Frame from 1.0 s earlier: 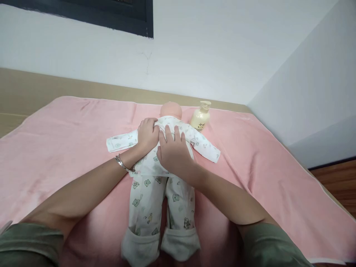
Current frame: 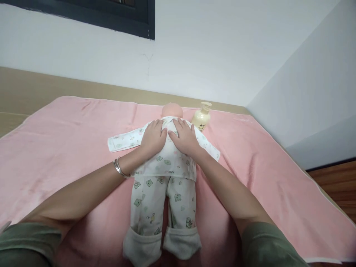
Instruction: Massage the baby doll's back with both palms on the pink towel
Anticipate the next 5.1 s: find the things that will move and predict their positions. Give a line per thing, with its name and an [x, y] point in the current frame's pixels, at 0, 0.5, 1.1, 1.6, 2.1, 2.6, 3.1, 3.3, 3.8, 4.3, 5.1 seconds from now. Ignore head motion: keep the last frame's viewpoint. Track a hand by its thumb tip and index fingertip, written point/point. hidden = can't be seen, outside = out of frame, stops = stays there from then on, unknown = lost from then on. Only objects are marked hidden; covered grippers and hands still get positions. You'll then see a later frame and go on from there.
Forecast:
left hand: [164, 128]/[165, 122] [163, 123]/[164, 123] [165, 123]/[166, 120] [164, 126]/[164, 130] [163, 124]/[163, 121] [163, 127]/[165, 129] [163, 128]/[165, 129] [162, 126]/[163, 128] [162, 125]/[160, 120] [162, 128]/[161, 123] [163, 128]/[163, 122]
right hand: [169, 130]/[172, 119] [168, 135]/[172, 123] [171, 133]/[174, 123] [169, 130]/[171, 119] [164, 138]/[167, 123] [168, 133]/[171, 123] [168, 132]/[171, 122] [167, 133]/[172, 122] [165, 140]/[172, 126] [165, 129]/[168, 119] [167, 129]/[171, 120]

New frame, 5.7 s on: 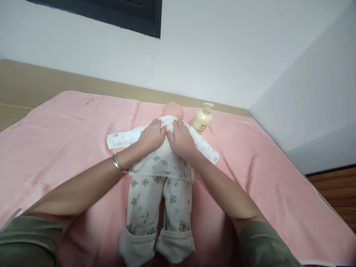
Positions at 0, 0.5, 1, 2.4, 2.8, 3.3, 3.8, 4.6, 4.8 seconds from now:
left hand: [164, 125]/[164, 126] [165, 134]/[164, 129] [163, 138]/[164, 130] [164, 125]/[167, 120] [161, 120]/[167, 115] [162, 124]/[165, 118] [163, 126]/[167, 120] [194, 83]/[198, 91] [193, 88]/[198, 95]
right hand: [167, 130]/[173, 120] [171, 127]/[174, 118] [171, 129]/[176, 119] [175, 130]/[170, 128] [169, 128]/[168, 116] [168, 130]/[166, 120] [165, 139]/[165, 125] [203, 107]/[204, 94] [205, 107]/[199, 102]

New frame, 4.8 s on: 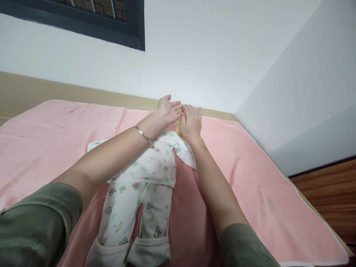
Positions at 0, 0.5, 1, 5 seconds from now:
left hand: [171, 95]/[178, 101] [148, 97]/[157, 97] [112, 91]/[129, 84] [146, 136]/[167, 134]
right hand: [183, 112]/[179, 107] [183, 107]/[178, 112] [184, 106]/[181, 105] [100, 140]/[93, 85]

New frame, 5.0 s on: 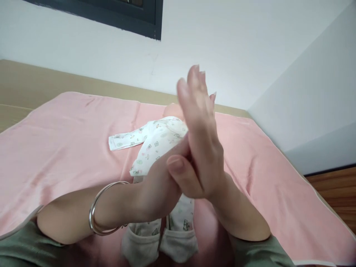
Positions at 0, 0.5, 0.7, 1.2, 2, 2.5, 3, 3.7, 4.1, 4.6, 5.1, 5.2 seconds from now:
left hand: [192, 135]/[213, 133] [164, 121]/[169, 113] [164, 124]/[171, 119] [164, 128]/[171, 119] [160, 126]/[166, 120] [161, 128]/[166, 120] [161, 127]/[167, 121] [164, 128]/[165, 119] [166, 125]/[170, 126] [168, 127]/[169, 131] [168, 130]/[169, 134] [167, 126]/[167, 132]
right hand: [178, 142]/[161, 80] [173, 125]/[164, 117] [170, 127]/[162, 124] [170, 129]/[163, 120] [167, 132]/[164, 122] [167, 134]/[163, 124] [166, 137]/[164, 125] [172, 128]/[174, 119] [170, 134]/[177, 124] [172, 129]/[177, 126] [173, 129]/[176, 128] [171, 131]/[175, 129]

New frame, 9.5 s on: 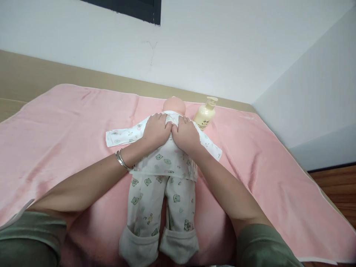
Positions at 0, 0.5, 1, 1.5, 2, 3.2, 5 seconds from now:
baby doll in white patterned pajamas: [165, 169] [165, 169] [165, 169] [164, 169] [164, 170] [166, 169] [175, 173]
left hand: [168, 121]/[168, 123] [167, 119]/[166, 125] [166, 120]/[164, 127] [166, 119]/[165, 127] [165, 119]/[165, 128] [164, 123]/[167, 116] [195, 101]/[196, 101]
right hand: [175, 123]/[177, 120] [173, 127]/[173, 123] [172, 127]/[173, 126] [171, 130]/[171, 125] [172, 128]/[170, 129] [174, 123]/[169, 114] [221, 119]/[212, 106]

